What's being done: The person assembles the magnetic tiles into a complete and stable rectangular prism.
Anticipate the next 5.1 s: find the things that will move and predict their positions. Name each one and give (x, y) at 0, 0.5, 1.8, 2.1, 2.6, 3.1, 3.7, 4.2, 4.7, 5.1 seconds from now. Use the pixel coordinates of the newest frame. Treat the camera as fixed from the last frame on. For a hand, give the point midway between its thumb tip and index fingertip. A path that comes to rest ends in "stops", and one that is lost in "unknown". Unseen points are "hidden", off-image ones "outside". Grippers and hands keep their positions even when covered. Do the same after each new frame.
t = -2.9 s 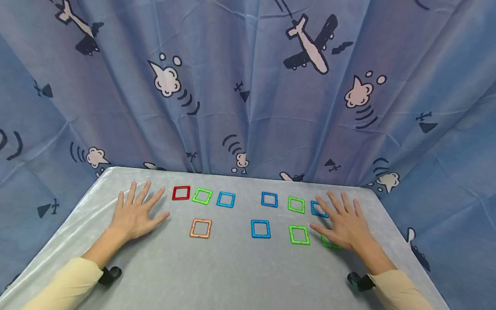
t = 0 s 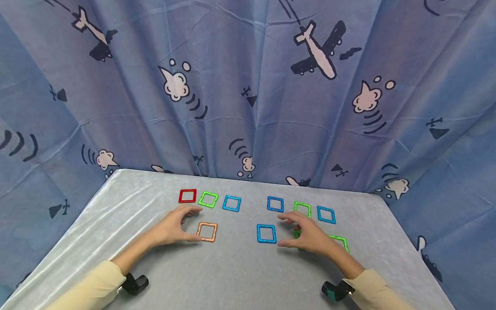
orange square magnetic tile: (207, 232) (207, 232) (208, 230) (210, 230) (213, 228) (220, 228) (223, 229) (229, 229) (232, 231) (233, 231)
blue square magnetic tile: (267, 233) (267, 233) (266, 233) (266, 233) (266, 232) (265, 231) (260, 231) (256, 232) stops
left hand: (211, 223) (212, 226) (214, 230) (215, 230) (219, 228) (226, 227) (229, 228) (235, 228) (238, 229) (240, 230)
right hand: (286, 229) (278, 232) (277, 233) (277, 233) (277, 233) (275, 232) (271, 231) (266, 232) stops

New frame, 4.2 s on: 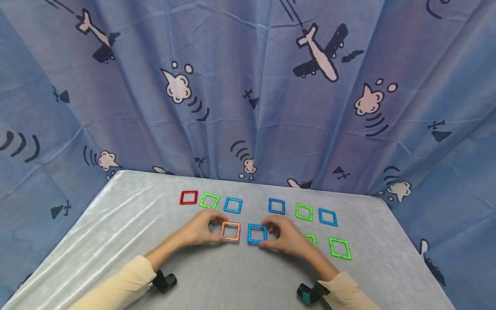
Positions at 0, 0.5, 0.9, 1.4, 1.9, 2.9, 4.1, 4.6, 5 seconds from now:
orange square magnetic tile: (230, 231) (233, 233) (235, 234) (235, 234) (237, 236) (241, 238) stops
left hand: (236, 230) (239, 231) (241, 232) (241, 234) (239, 233) (209, 226) (194, 215) (193, 205) (192, 200)

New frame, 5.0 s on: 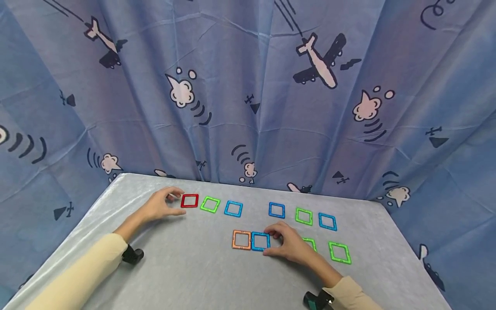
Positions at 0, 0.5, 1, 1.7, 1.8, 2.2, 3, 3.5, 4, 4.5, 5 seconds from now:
red square magnetic tile: (190, 201) (190, 201) (190, 200) (187, 201) (185, 202) (180, 203) (187, 215) (193, 219) (199, 223) (203, 226) (205, 228)
left hand: (193, 202) (195, 200) (196, 200) (195, 201) (193, 202) (186, 203) (193, 214) (200, 219) (206, 222) (210, 226) (212, 228)

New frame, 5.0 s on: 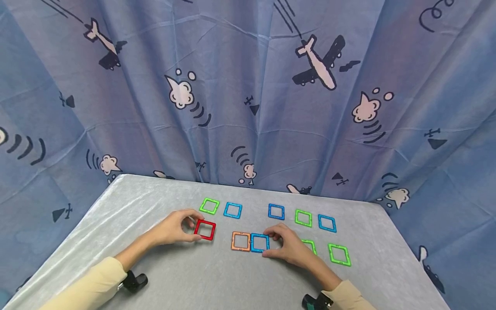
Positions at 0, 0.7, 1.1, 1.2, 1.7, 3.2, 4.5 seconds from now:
red square magnetic tile: (205, 229) (209, 230) (215, 231) (215, 232) (218, 234) (223, 234) (228, 234)
left hand: (212, 229) (218, 228) (222, 229) (223, 230) (225, 232) (231, 233) (239, 231)

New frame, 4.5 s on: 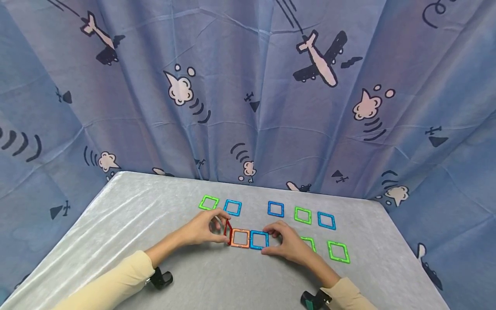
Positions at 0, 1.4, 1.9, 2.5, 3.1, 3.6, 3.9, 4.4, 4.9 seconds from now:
right hand: (270, 240) (270, 241) (282, 236) (301, 239) (316, 248) (319, 254) (317, 254) (313, 254) (312, 255)

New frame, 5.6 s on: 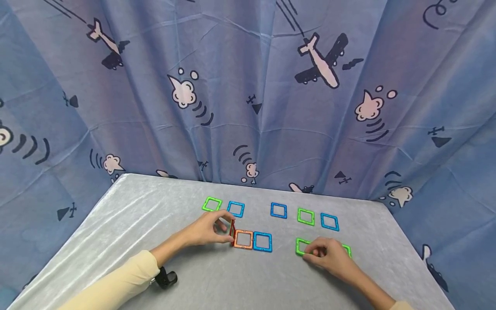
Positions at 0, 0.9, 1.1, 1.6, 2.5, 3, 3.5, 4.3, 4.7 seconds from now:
green square magnetic tile: (305, 247) (293, 238) (289, 238) (279, 238) (261, 239) (252, 246) (249, 248) (244, 246) (244, 245)
right hand: (312, 255) (303, 245) (299, 243) (290, 239) (271, 239) (264, 241) (258, 242) (254, 242) (253, 241)

